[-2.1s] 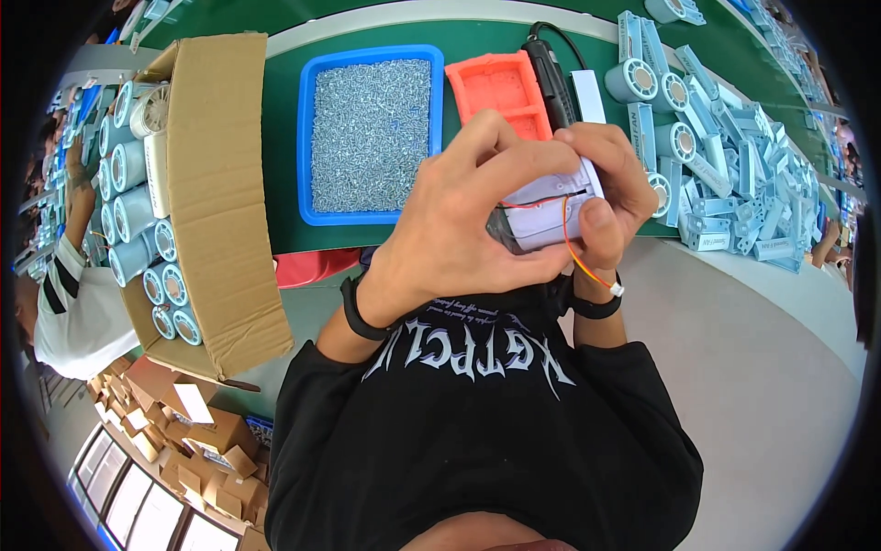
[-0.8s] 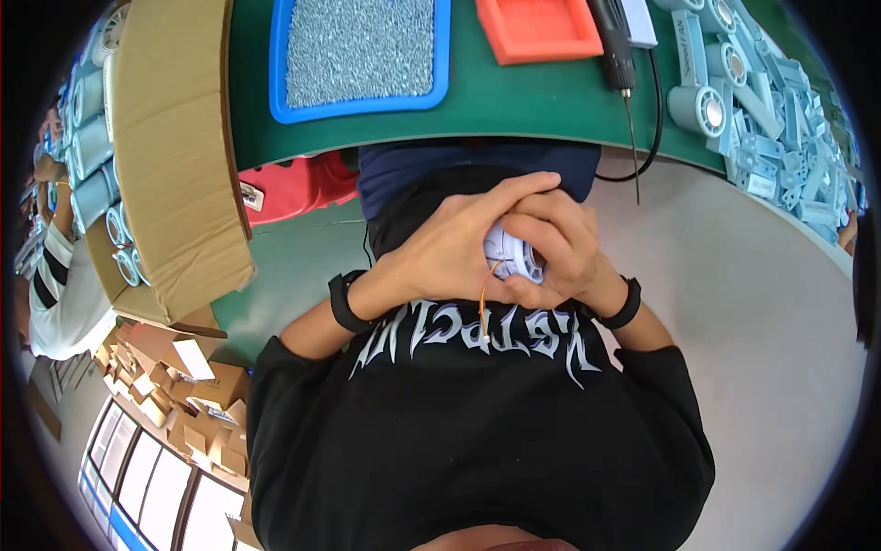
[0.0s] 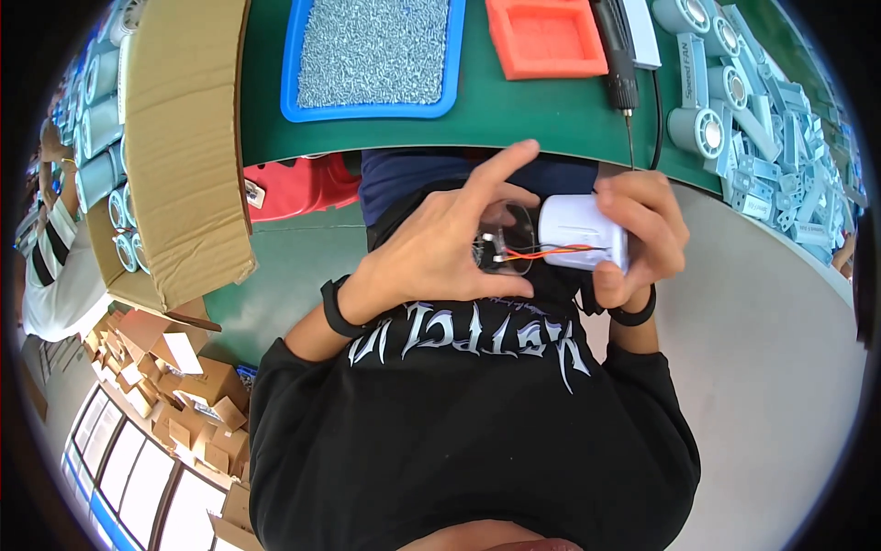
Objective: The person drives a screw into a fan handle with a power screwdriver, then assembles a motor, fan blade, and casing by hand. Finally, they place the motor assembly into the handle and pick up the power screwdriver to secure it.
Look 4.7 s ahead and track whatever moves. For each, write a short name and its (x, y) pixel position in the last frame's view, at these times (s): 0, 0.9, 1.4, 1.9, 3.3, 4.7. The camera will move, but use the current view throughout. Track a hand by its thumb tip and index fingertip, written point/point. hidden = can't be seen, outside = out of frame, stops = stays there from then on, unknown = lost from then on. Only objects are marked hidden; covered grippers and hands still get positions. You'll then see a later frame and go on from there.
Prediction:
lavender cylindrical fan housing: (578, 231) (676, 98) (682, 46) (639, 16) (544, 93) (462, 54)
clear plastic fan casing: (504, 238) outside outside stops
lavender grille ring: (619, 237) hidden hidden hidden (621, 82) (643, 40)
left hand: (526, 297)/(531, 164) outside unknown
right hand: (587, 264)/(601, 199) (733, 114)/(665, 55) (762, 70)/outside (651, 54)/outside (613, 134)/(583, 31) (643, 50)/(635, 18)

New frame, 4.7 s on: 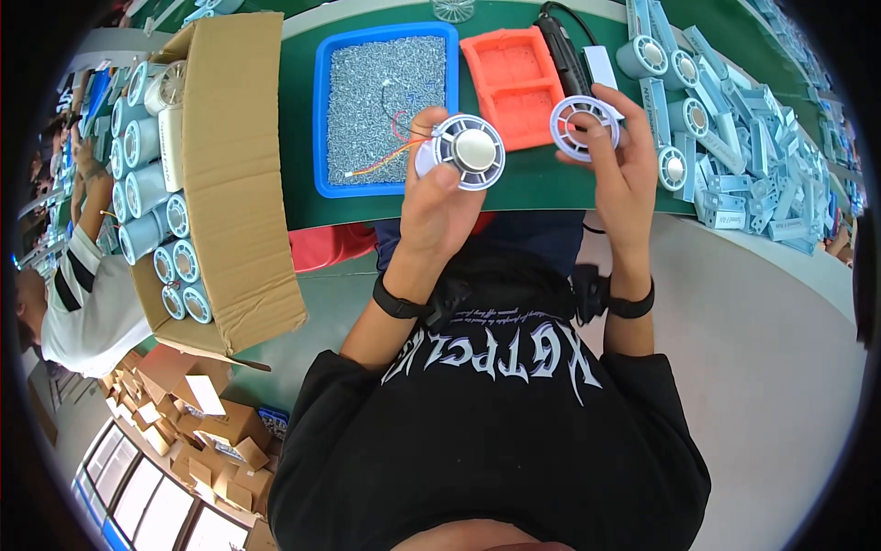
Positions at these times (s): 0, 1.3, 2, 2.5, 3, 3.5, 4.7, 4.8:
lavender cylindrical fan housing: (456, 153) (524, 204) (539, 191) (548, 179) (598, 174) (612, 186) (576, 153) (569, 151)
lavender grille ring: (584, 128) (499, 22) stops
spoked metal disc with wires: (475, 149) (552, 214) (548, 194) (532, 187) (486, 185) (533, 184) (487, 169) (486, 170)
left hand: (448, 169)/(445, 113) (521, 230)/(514, 157) (506, 202)/(481, 170) (543, 202)/(538, 170) (456, 165)/(484, 152) (562, 202)/(572, 171) (492, 188)/(473, 111) (497, 190)/(477, 115)
right hand: (594, 121)/(589, 88) (495, 231)/(549, 153) (532, 191)/(550, 157) (519, 194)/(569, 144) (640, 192)/(586, 138) (655, 188)/(600, 143) (624, 161)/(606, 117) (616, 156)/(594, 114)

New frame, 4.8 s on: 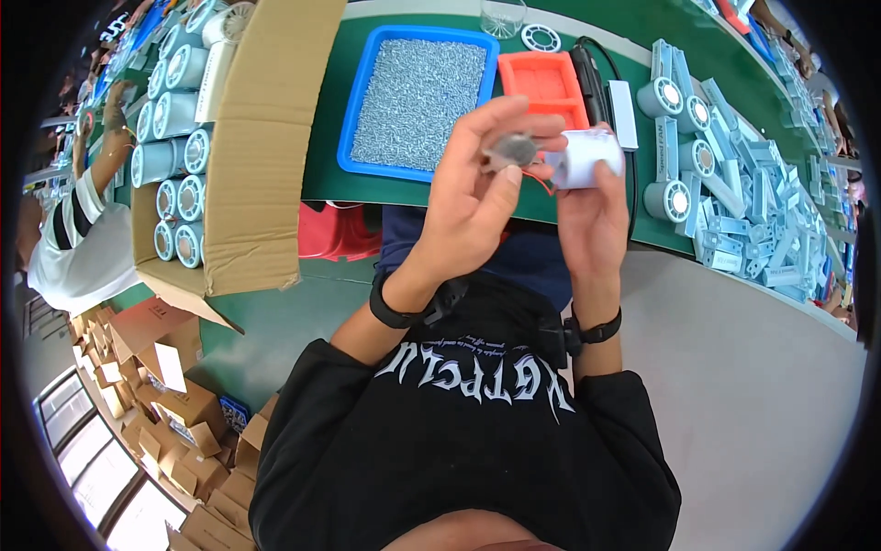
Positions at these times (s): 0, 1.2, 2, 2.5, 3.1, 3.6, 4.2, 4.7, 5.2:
lavender cylindrical fan housing: (586, 158) (568, 193) (451, 191) (421, 188) (450, 141) (455, 122) (486, 115) (494, 117) (487, 102)
clear plastic fan casing: (502, 18) (502, 18) (502, 18) (502, 18) (482, 0) (474, 1) (502, 187) (540, 102) (561, 71)
lavender grille ring: (541, 39) (541, 39) (541, 39) (547, 42) (507, 4) (505, 11) (538, 200) (582, 138) (597, 113)
spoked metal disc with wires: (512, 150) (441, 122) (435, 145) (389, 137) (415, 88) (417, 76) (440, 73) (451, 73) (444, 58)
left hand: (519, 171)/(512, 99) (466, 133)/(438, 91) (420, 145)/(444, 144) (383, 139)/(399, 132) (408, 94)/(426, 84) (416, 76)/(433, 65) (441, 69)/(451, 57) (451, 71)/(461, 59) (441, 57)/(453, 48)
right hand: (631, 165)/(613, 130) (598, 220)/(580, 142) (563, 191)/(587, 117) (530, 45)/(535, 16) (516, 21)/outside (511, 32)/outside (525, 233)/(513, 168) (553, 152)/(573, 93) (571, 114)/(586, 66)

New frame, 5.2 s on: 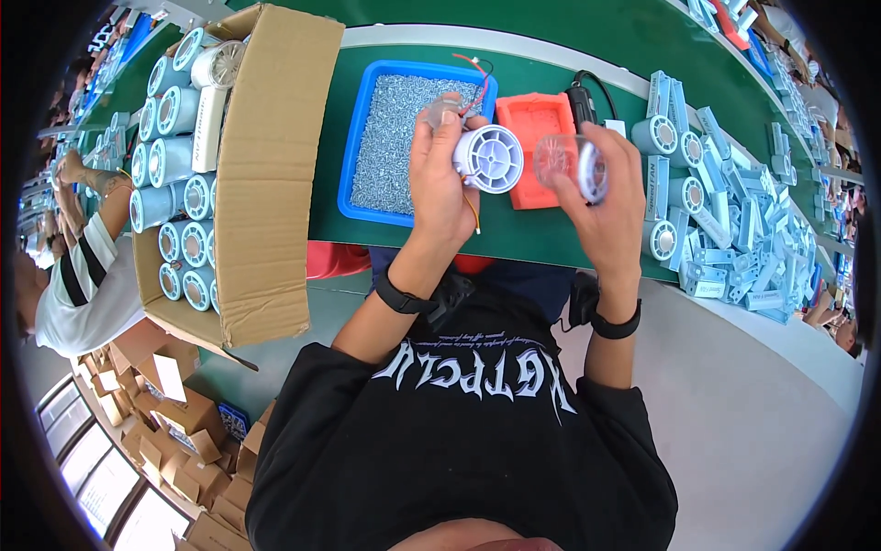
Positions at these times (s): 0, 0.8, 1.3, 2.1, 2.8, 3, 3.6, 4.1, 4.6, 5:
lavender cylindrical fan housing: (487, 158) (517, 118) (532, 156) (581, 193) (554, 194) (549, 192) (556, 191) stops
clear plastic fan casing: (563, 164) (557, 164) (547, 203) (601, 198) (555, 193) stops
lavender grille ring: (592, 171) (577, 163) (563, 204) (612, 203) (564, 192) stops
spoked metal disc with wires: (446, 112) (481, 80) (502, 107) (549, 136) (510, 159) (506, 150) (518, 125) (523, 137) (524, 144) (524, 144)
white fan with handle: (211, 105) (211, 105) (211, 105) (211, 105) (211, 105) (211, 105) (211, 105) (211, 105) (211, 105) (223, 80)
left hand: (443, 112)/(455, 99) (489, 82)/(497, 76) (501, 110)/(514, 99) (554, 132)/(570, 126) (523, 154)/(524, 146) (515, 153)/(517, 134) (523, 133)/(537, 102) (533, 129)/(527, 100) (135, 262)/(125, 238) (230, 111)/(212, 104)
right hand: (567, 174)/(586, 126) (551, 179)/(568, 137) (533, 224)/(560, 178) (538, 228)/(596, 162) (554, 209)/(579, 158) (538, 203)/(564, 152) (566, 213)/(598, 163) (596, 206)/(624, 167) (448, 341)/(419, 319) (455, 323)/(434, 292)

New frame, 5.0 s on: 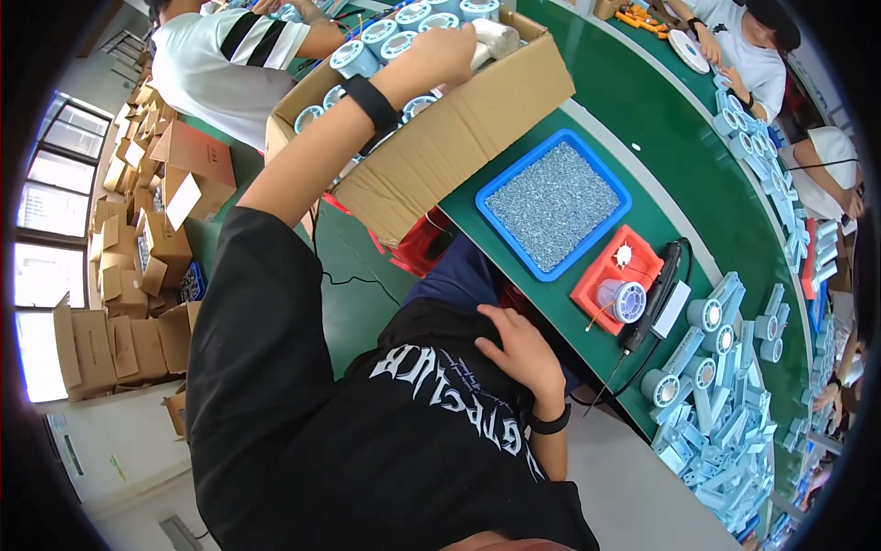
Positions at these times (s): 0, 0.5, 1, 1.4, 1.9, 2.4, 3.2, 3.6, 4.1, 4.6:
lavender cylindrical fan housing: (621, 299) (621, 299) (621, 299) (616, 304) (681, 273) (666, 214) stops
clear plastic fan casing: (621, 299) (621, 299) (620, 301) (619, 302) (682, 270) (666, 214) stops
lavender grille ring: (630, 302) (629, 303) (627, 305) (625, 306) (695, 282) (672, 210) stops
white fan with handle: (482, 48) (578, 138) (640, 290) (579, 213) (594, 273) (617, 288) (656, 296) (635, 285) (613, 306) (610, 319)
black power screwdriver: (654, 296) (654, 296) (654, 296) (654, 296) (654, 296) (654, 296) (654, 296) (654, 296) (660, 279) (728, 345)
left hand: (464, 71)/(456, 54) (520, 125)/(544, 103) (594, 338)/(625, 252) (580, 289)/(594, 228) (582, 322)/(602, 265) (594, 347)/(624, 288) (611, 360)/(643, 284) (601, 340)/(627, 285) (591, 325)/(626, 290) (588, 327)/(630, 303)
right hand: (481, 345)/(484, 311) (580, 324)/(636, 293) (589, 334)/(650, 317) (611, 322)/(644, 286) (668, 277)/(701, 250) (666, 221)/(694, 196) (620, 341)/(647, 301) (624, 328)/(649, 302) (643, 299)/(672, 284) (717, 334)/(742, 319)

